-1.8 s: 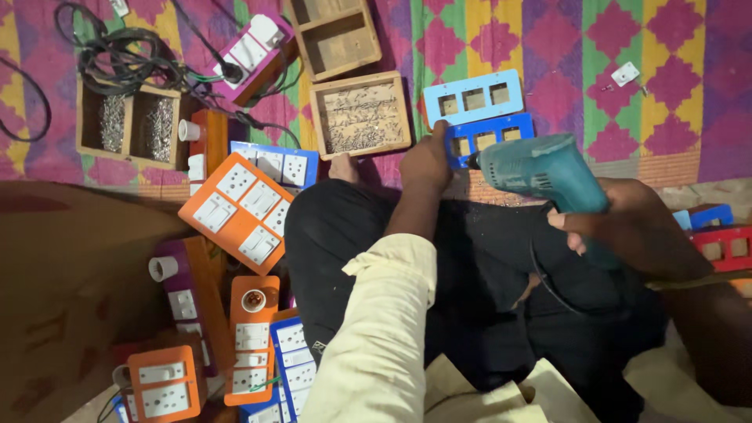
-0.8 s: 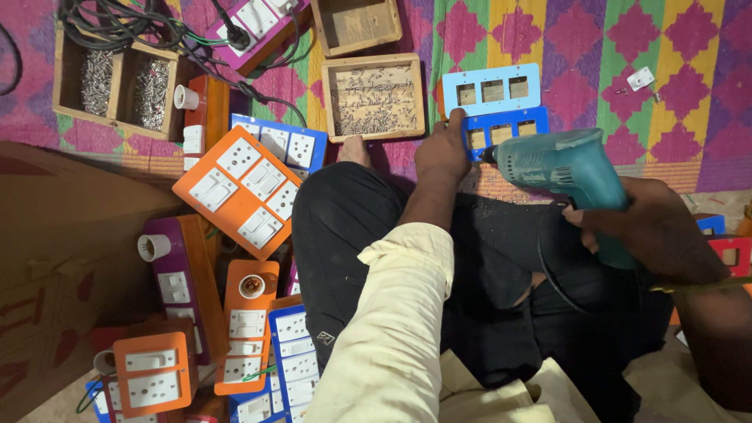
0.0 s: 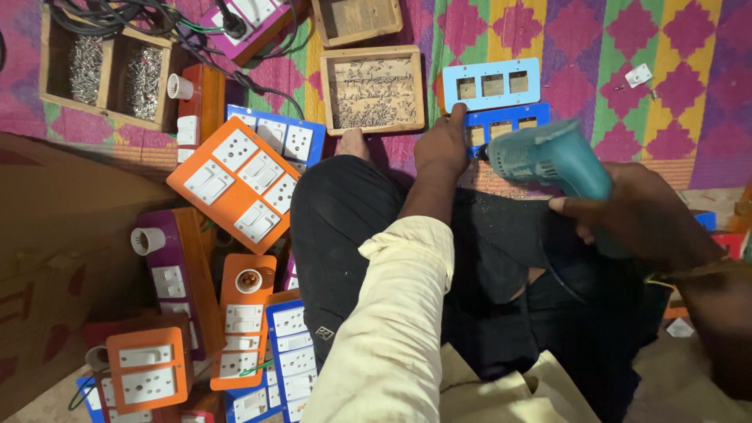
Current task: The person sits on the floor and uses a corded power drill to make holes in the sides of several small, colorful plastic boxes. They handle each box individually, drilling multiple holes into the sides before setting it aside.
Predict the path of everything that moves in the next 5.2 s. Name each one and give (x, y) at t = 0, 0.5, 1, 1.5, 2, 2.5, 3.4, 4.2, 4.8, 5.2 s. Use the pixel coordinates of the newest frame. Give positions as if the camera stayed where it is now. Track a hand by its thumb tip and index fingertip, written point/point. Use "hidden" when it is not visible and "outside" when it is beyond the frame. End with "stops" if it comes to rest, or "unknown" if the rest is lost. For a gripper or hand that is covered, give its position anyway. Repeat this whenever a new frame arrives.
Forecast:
teal corded power drill: (558, 161) (565, 162) (572, 172) (598, 153) (570, 119) (572, 118) (568, 117) (570, 117) (559, 107) (560, 96)
right hand: (552, 206)/(576, 213) (561, 209)/(580, 218) (575, 225)/(589, 233) (590, 202)/(588, 207) (570, 164)/(570, 167) (572, 161)/(578, 172) (565, 165)/(573, 173) (566, 163)/(577, 174) (559, 151)/(574, 156) (559, 143)/(583, 143)

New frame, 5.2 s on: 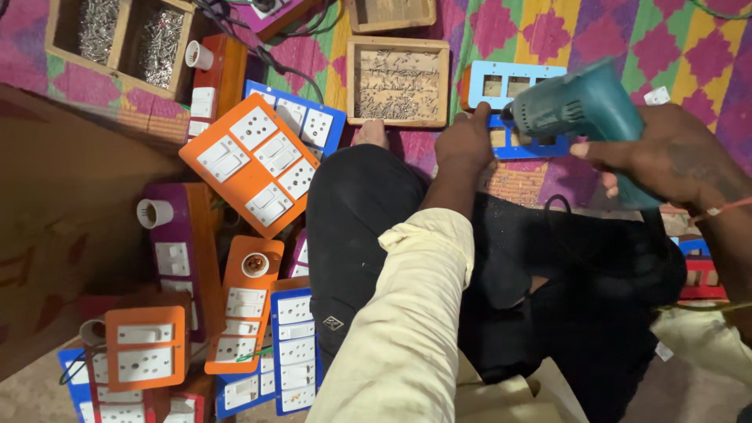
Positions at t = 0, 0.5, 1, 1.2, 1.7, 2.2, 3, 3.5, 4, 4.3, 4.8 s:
teal corded power drill: (585, 109) (595, 122) (607, 135) (599, 132) (598, 128) (599, 127) (598, 126) (591, 121) stops
right hand: (580, 156)/(601, 159) (586, 160)/(596, 171) (607, 176)/(594, 179) (598, 174)/(590, 178) (596, 171)/(594, 174) (595, 171)/(597, 180) (593, 170)/(596, 179) (583, 165)/(601, 179) (583, 160)/(605, 172) (585, 161)/(612, 171) (586, 161)/(605, 172)

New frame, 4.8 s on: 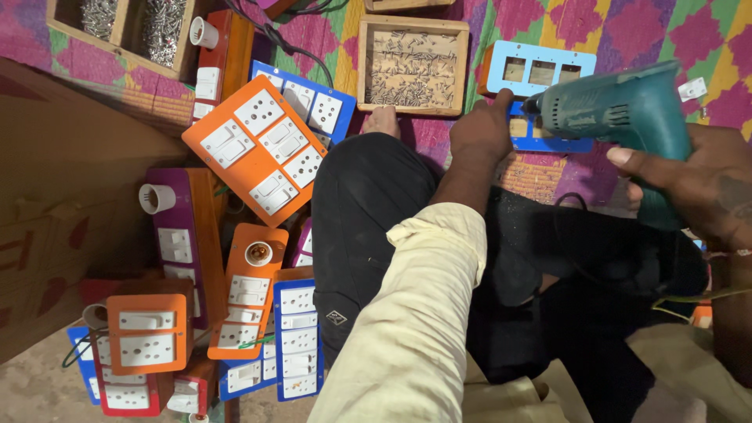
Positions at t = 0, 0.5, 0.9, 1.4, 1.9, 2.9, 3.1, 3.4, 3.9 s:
teal corded power drill: (623, 110) (686, 165) (696, 244) (670, 255) (659, 256) (643, 228) (653, 225) (654, 221) (671, 216)
dark blue three-slot box: (546, 130) (551, 127) (564, 126) (593, 131) (614, 133) (618, 147) stops
left hand: (504, 139)/(506, 101) (511, 131)/(509, 100) (497, 109)/(500, 104) (488, 126)/(493, 110) (481, 120)/(485, 107) (488, 96)/(485, 89) (499, 93)/(490, 86) (514, 106)/(507, 94) (531, 110)/(529, 95)
right hand: (612, 157)/(632, 169) (659, 204)/(656, 189) (708, 294)/(670, 270) (682, 297)/(639, 269) (667, 299)/(636, 269) (656, 258)/(626, 244) (664, 252)/(630, 239) (666, 249)/(632, 238) (683, 239)/(651, 229)

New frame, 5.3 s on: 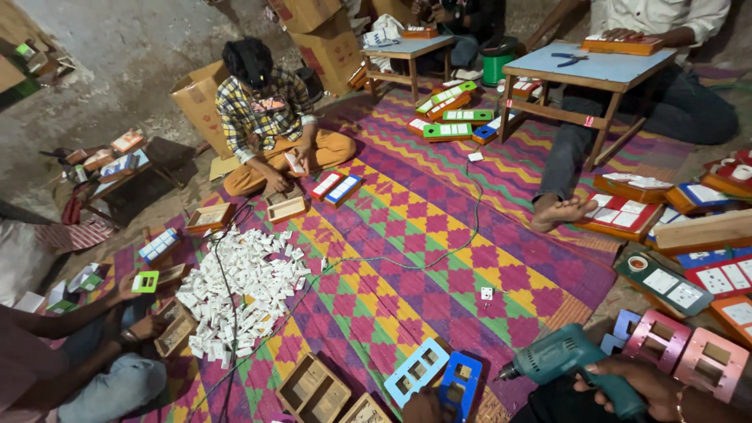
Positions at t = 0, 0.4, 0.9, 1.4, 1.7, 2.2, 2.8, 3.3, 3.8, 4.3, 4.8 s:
teal corded power drill: (564, 357) (564, 357) (565, 358) (578, 362) (579, 363) (577, 361) (576, 358) (576, 359) (578, 359) stops
left hand: (451, 397)/(442, 380) (456, 406)/(444, 405) (449, 393)/(446, 393) (464, 402)/(446, 393) (454, 397)/(442, 399) outside/(459, 402) (463, 410)/(454, 393) (463, 402)/(460, 404) (429, 397)/(432, 399) (434, 399)/(438, 401) (437, 399)/(434, 394)
right hand: (581, 361)/(576, 373) (581, 360)/(574, 373) (581, 361)/(574, 374) (594, 368)/(578, 376) (597, 368)/(581, 378) (598, 369)/(582, 377) (599, 367)/(583, 373) (601, 366)/(586, 373) (605, 367)/(588, 374) (610, 367)/(593, 370) (612, 369)/(595, 373)

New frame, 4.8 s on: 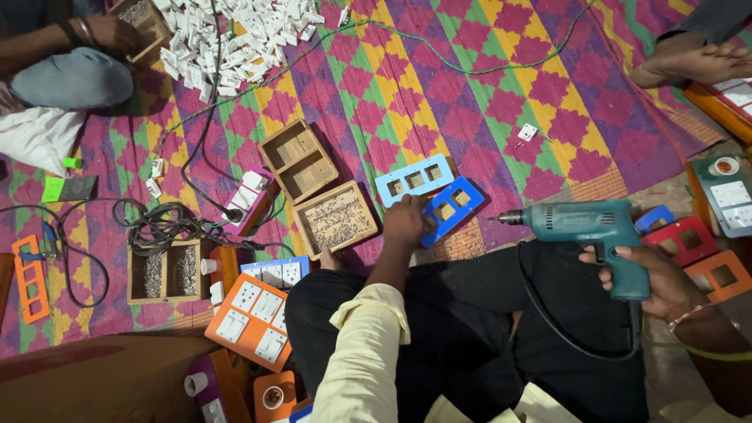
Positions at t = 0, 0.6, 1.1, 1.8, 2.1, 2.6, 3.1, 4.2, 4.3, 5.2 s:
teal corded power drill: (591, 228) (592, 228) (593, 229) (593, 229) (595, 231) (591, 231) (591, 231) (593, 235) (594, 227) (505, 202)
dark blue three-slot box: (448, 210) (448, 210) (448, 210) (448, 210) (448, 210) (449, 209) (470, 190) (338, 73) stops
light blue three-slot box: (415, 180) (415, 180) (415, 180) (415, 180) (415, 180) (415, 180) (415, 180) (419, 185) (418, 188) (429, 216)
left hand: (421, 207)/(419, 201) (427, 210)/(418, 206) (425, 208)/(420, 213) (424, 199)/(419, 211) (425, 188)/(418, 198) (435, 228)/(420, 202) (448, 220)/(439, 208) (408, 222)/(402, 169) (408, 220)/(402, 168) (424, 236)/(407, 201)
right hand: (618, 247)/(591, 242) (620, 248)/(593, 243) (621, 250)/(594, 244) (621, 250)/(594, 244) (621, 250)/(592, 245) (619, 250)/(593, 243) (620, 252)/(591, 248) (609, 263)/(585, 252) (614, 261)/(589, 240) (512, 232)/(534, 218)

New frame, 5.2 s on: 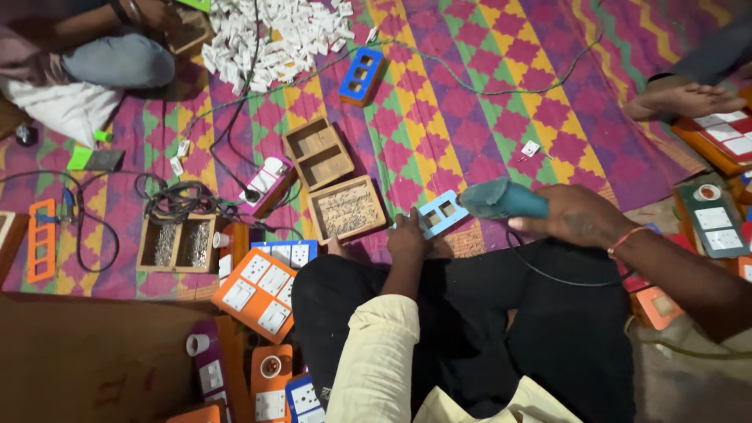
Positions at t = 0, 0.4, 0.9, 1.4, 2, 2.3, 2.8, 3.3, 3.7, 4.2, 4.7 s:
teal corded power drill: (508, 201) (503, 208) (502, 205) (506, 205) (506, 205) (505, 203) (501, 201) (509, 192) (495, 181) stops
right hand: (512, 227)/(533, 219) (507, 231)/(538, 236) (506, 227)/(536, 235) (511, 226)/(539, 235) (512, 225)/(540, 235) (512, 228)/(543, 237) (510, 225)/(544, 233) (518, 215)/(545, 224) (496, 202)/(526, 209) stops

